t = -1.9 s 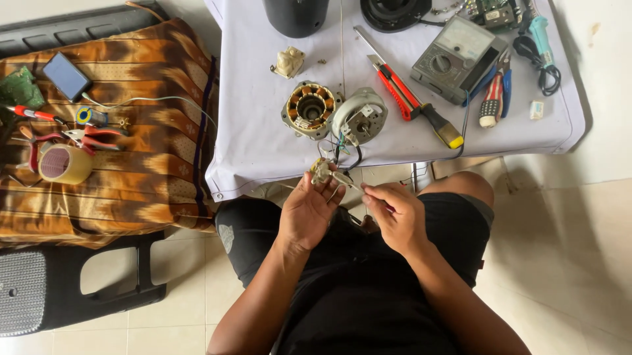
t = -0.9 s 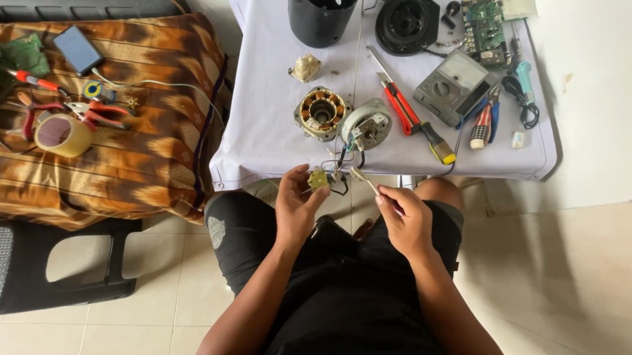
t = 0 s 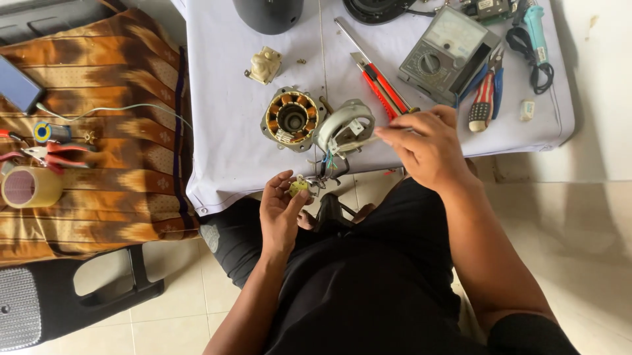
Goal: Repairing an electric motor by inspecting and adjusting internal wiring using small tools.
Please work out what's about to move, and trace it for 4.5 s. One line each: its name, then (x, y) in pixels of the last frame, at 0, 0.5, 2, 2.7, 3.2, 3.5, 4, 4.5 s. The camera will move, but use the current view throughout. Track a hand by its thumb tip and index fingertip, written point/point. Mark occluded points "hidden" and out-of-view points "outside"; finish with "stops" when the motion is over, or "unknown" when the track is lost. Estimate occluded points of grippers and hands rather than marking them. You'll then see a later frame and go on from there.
white and pink toothbrush: (377, 138) (390, 129) (359, 115) (371, 105) (375, 104) (380, 102) (391, 97) (397, 90)
small yellowish wired switch: (299, 187) (298, 192) (296, 193) (310, 199) (315, 188) stops
left hand: (304, 191)/(288, 171) (304, 196)/(279, 167) (302, 198)/(281, 167) (313, 208)/(304, 151) (312, 196)/(317, 131) stops
right hand: (394, 128)/(385, 129) (404, 123)/(397, 124) (368, 110)/(361, 110) (384, 99)/(372, 103) (390, 96)/(377, 102) (388, 101)/(379, 102) (401, 91)/(390, 87) (404, 89)/(394, 89)

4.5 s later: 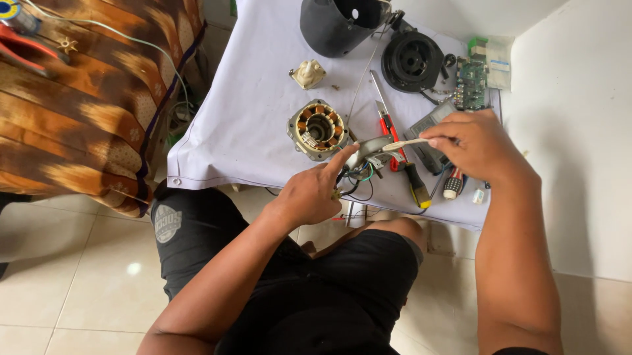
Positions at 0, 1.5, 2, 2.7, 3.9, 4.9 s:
white and pink toothbrush: (423, 141) (376, 146) (370, 153) (379, 145) hidden (360, 194)
left hand: (328, 201)/(356, 146) (320, 200)/(356, 147) (320, 199)/(358, 147) (318, 199)/(356, 146) (334, 206)/(359, 147) (343, 209)/(366, 148)
right hand: (429, 142)/(419, 139) (405, 139)/(395, 152) (406, 135)/(395, 159) (407, 129)/(389, 153) (377, 201)/(378, 198) (365, 204)/(369, 198)

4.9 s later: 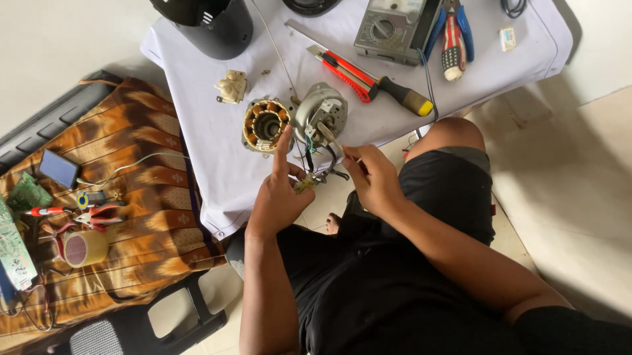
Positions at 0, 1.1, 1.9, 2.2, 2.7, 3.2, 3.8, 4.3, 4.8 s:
white and pink toothbrush: (344, 153) (331, 158) (340, 159) (364, 143) (398, 116) (350, 51) stops
small yellowish wired switch: (304, 184) (306, 184) (305, 185) (302, 186) (281, 190) (254, 161) (276, 166) stops
black multimeter probe: hidden hidden hidden hidden hidden hidden (387, 170) (354, 202) hidden
left hand: (309, 193)/(289, 124) (311, 194)/(283, 133) (309, 194)/(283, 133) (306, 194)/(282, 132) (289, 199)/(257, 156) (258, 167)/(226, 154) (273, 190)/(238, 166) (368, 205)/(366, 203) (347, 195)/(347, 185)
right hand: (349, 161)/(349, 152) (344, 163)/(341, 157) (350, 166)/(349, 158) (362, 154)/(364, 148) (399, 141)/(397, 122) (480, 66)/(482, 58) (380, 174)/(378, 174) (391, 158)/(377, 157) (361, 207)/(356, 182)

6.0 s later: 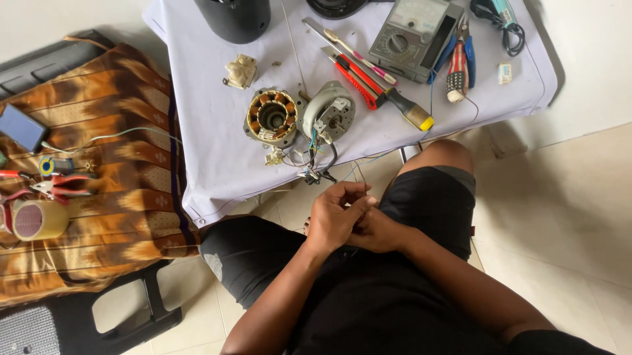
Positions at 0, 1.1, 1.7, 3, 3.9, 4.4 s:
black multimeter probe: (357, 200) (376, 121) (371, 121) (374, 114) stops
left hand: (372, 198)/(366, 186) (322, 128)/(309, 110) (325, 128)/(310, 111) stops
right hand: (333, 234)/(341, 237) (359, 117)/(359, 114) (352, 118)/(351, 115) (357, 115)/(352, 115) stops

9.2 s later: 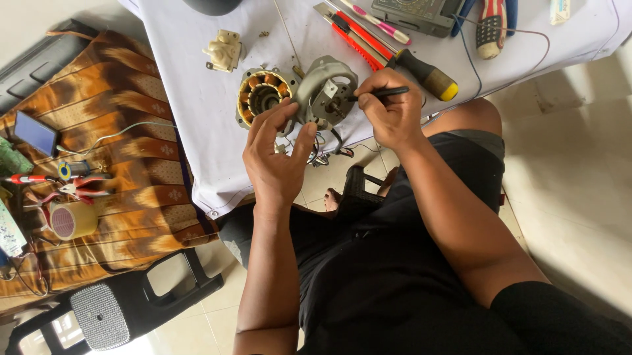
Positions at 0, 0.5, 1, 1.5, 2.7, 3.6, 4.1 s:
black multimeter probe: (381, 94) (381, 95) (376, 94) (376, 94) (375, 103) stops
right hand: (359, 92)/(357, 93) (358, 95)/(356, 94) (354, 97)/(353, 94) stops

